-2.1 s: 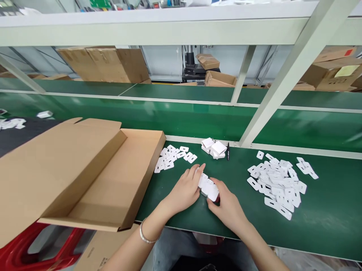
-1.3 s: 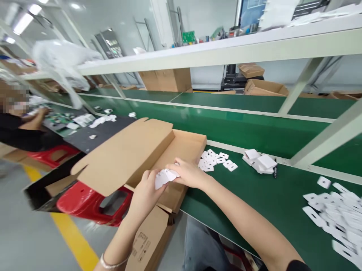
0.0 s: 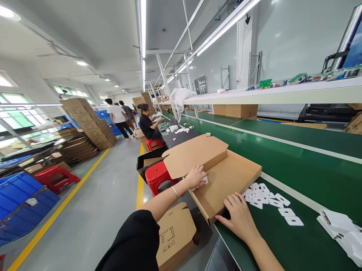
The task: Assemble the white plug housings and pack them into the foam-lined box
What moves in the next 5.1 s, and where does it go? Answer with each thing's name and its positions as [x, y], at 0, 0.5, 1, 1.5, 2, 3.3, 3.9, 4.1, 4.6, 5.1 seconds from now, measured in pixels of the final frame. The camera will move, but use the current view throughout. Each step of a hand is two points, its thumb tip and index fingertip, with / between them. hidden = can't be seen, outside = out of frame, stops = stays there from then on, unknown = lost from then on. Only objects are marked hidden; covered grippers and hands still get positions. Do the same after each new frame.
stack of white chargers: [203, 180] [197, 180] [199, 180] [197, 181] [194, 182] stops
white charger housing: hidden hidden hidden hidden hidden [325, 265] outside outside outside outside
left hand: [206, 182]/[206, 176] [193, 189]/[202, 172] [199, 186]/[205, 177] [212, 180]/[215, 176] [327, 206]/[329, 197] [320, 239]/outside [330, 261]/outside outside outside outside
right hand: [217, 212]/[224, 210] [215, 217]/[223, 211] [214, 218]/[223, 211] [211, 225]/[218, 206] [260, 229]/[258, 223] outside outside outside outside outside

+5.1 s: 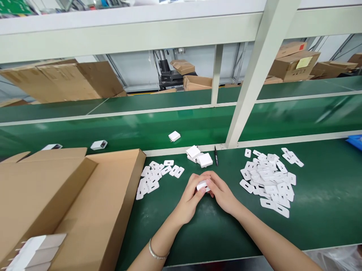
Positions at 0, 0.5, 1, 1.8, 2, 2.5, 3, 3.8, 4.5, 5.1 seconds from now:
white charger housing: hidden hidden hidden [194, 152] [194, 152] [210, 176] [207, 182] [210, 179] [219, 165] [217, 165]
white slotted cover plate: hidden hidden hidden hidden [235, 170] [230, 164] [211, 182] [209, 180] [218, 168] [216, 168]
white charger housing: [99, 145] [99, 145] [99, 145] [99, 145] [99, 145] [99, 145] [99, 145] [99, 145] [223, 133] hidden
white charger housing: [53, 148] [53, 148] [53, 148] [53, 148] [53, 148] [53, 148] [53, 148] [53, 148] [53, 148] [207, 134]
left hand: [205, 186]/[211, 179] [198, 180]/[209, 180] [202, 186]/[210, 181] [205, 178]/[201, 165] [208, 168]/[205, 153] [206, 183]/[217, 165] [207, 182]/[215, 178] [213, 181]/[217, 171] [217, 136]/[218, 130] [193, 140]/[192, 134]
right hand: [206, 178]/[201, 180] [208, 177]/[201, 182] [207, 179]/[202, 179] [243, 172]/[238, 167] [238, 171]/[232, 165] [229, 167]/[226, 158] [209, 186]/[203, 178] [214, 171]/[205, 172] [223, 160]/[216, 162] [223, 159]/[216, 163]

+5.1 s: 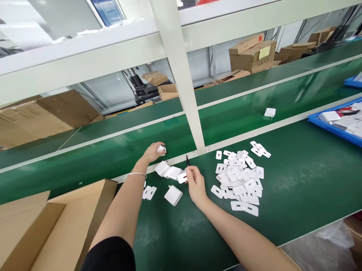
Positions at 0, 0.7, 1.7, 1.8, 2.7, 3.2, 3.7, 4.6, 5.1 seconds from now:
white charger housing: [183, 176] [192, 170] [173, 191] [172, 192] [175, 193] [173, 193] [169, 194] [166, 203] [167, 201]
white slotted cover plate: [183, 178] [194, 172] [173, 193] [172, 195] [175, 198] [173, 199] hidden hidden hidden
left hand: [166, 151]/[165, 146] [182, 171]/[181, 159] [170, 193]/[178, 183] [168, 194]/[177, 185] [171, 199]/[180, 186] [168, 197]/[179, 188] [170, 199]/[170, 188] [165, 216]/[169, 187] [164, 175]/[152, 164]
right hand: [187, 169]/[185, 172] [201, 164]/[193, 166] [177, 184]/[175, 185] [175, 186]/[175, 186] [176, 188]/[175, 185] [175, 190]/[174, 186] [167, 200]/[165, 187] [167, 211]/[163, 194] [190, 180]/[197, 181]

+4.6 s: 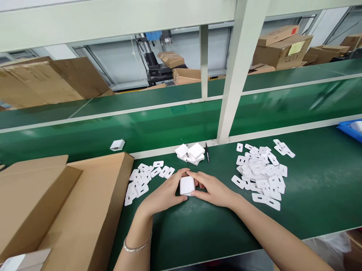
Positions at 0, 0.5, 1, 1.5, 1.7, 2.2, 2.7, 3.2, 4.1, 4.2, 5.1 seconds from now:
white charger housing: [182, 151] [181, 150] [163, 157] [161, 171] [164, 171] [188, 178] [191, 179] [196, 182] [198, 178] [198, 178] [188, 182]
white slotted cover plate: hidden hidden [198, 188] [200, 186] [202, 179] [206, 169] [195, 180] [196, 186] [198, 185] [198, 185] hidden
left hand: [186, 197]/[191, 171] [183, 159]/[173, 146] [172, 157]/[161, 151] [175, 169]/[155, 168] [177, 169]/[158, 161] [191, 184]/[193, 167] [191, 180]/[196, 172] [194, 188]/[198, 173] [190, 180]/[200, 171] [190, 180]/[200, 171] [159, 161]/[169, 160]
right hand: [191, 193]/[186, 176] [211, 168]/[217, 170] [203, 181]/[205, 177] [202, 190]/[199, 187] [205, 184]/[201, 176] [208, 171]/[206, 165] [199, 182]/[193, 174] [202, 180]/[195, 175] [202, 181]/[199, 172] [200, 182]/[198, 172] [187, 190]/[188, 176]

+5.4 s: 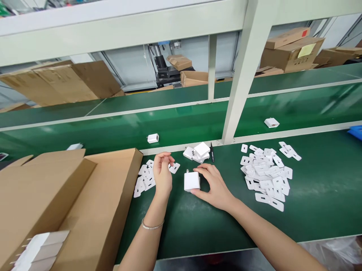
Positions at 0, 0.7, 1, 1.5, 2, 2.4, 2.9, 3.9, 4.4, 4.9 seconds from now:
white charger housing: [153, 139] [178, 135] [183, 133] [182, 159] [160, 159] [160, 172] [156, 172] [133, 181] [140, 186] [151, 183]
black tweezers: [212, 152] [212, 152] [212, 152] [212, 152] [212, 152] [212, 156] [212, 157] [213, 159] [224, 164] [205, 170]
left hand: [167, 156]/[170, 155] [179, 137]/[175, 133] [177, 129]/[176, 129] [170, 167]/[181, 159] [181, 177]/[181, 164] [185, 173]/[176, 168] [184, 171]/[171, 168] [185, 173]/[172, 169] [193, 184]/[179, 176] [196, 184]/[183, 177]
right hand: [191, 190]/[192, 172] [221, 167]/[226, 156] [225, 168]/[226, 161] [230, 167]/[232, 164] [226, 168]/[226, 165] [213, 164]/[211, 161] [194, 191]/[195, 173] [224, 162]/[212, 159] [219, 165]/[220, 162] [202, 166]/[202, 172]

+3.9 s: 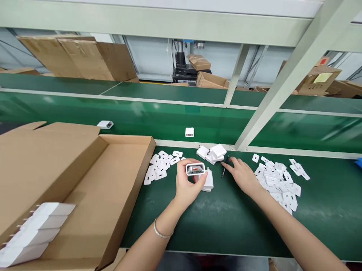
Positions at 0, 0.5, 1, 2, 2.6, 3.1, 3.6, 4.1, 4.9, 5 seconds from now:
white charger housing: [195, 169] [203, 178] [207, 180] stops
black tweezers: [225, 164] [244, 170] [235, 172] [240, 184] [236, 183] [235, 181] stops
left hand: [206, 172]/[194, 165] [215, 184]/[203, 173] [217, 185]/[207, 175] stops
right hand: [237, 168]/[224, 164] [238, 171]/[240, 168] [234, 168]/[230, 174] [232, 183]/[225, 183] [229, 183]/[222, 181] [230, 181]/[223, 179] [233, 181]/[225, 181] [231, 181]/[224, 181] stops

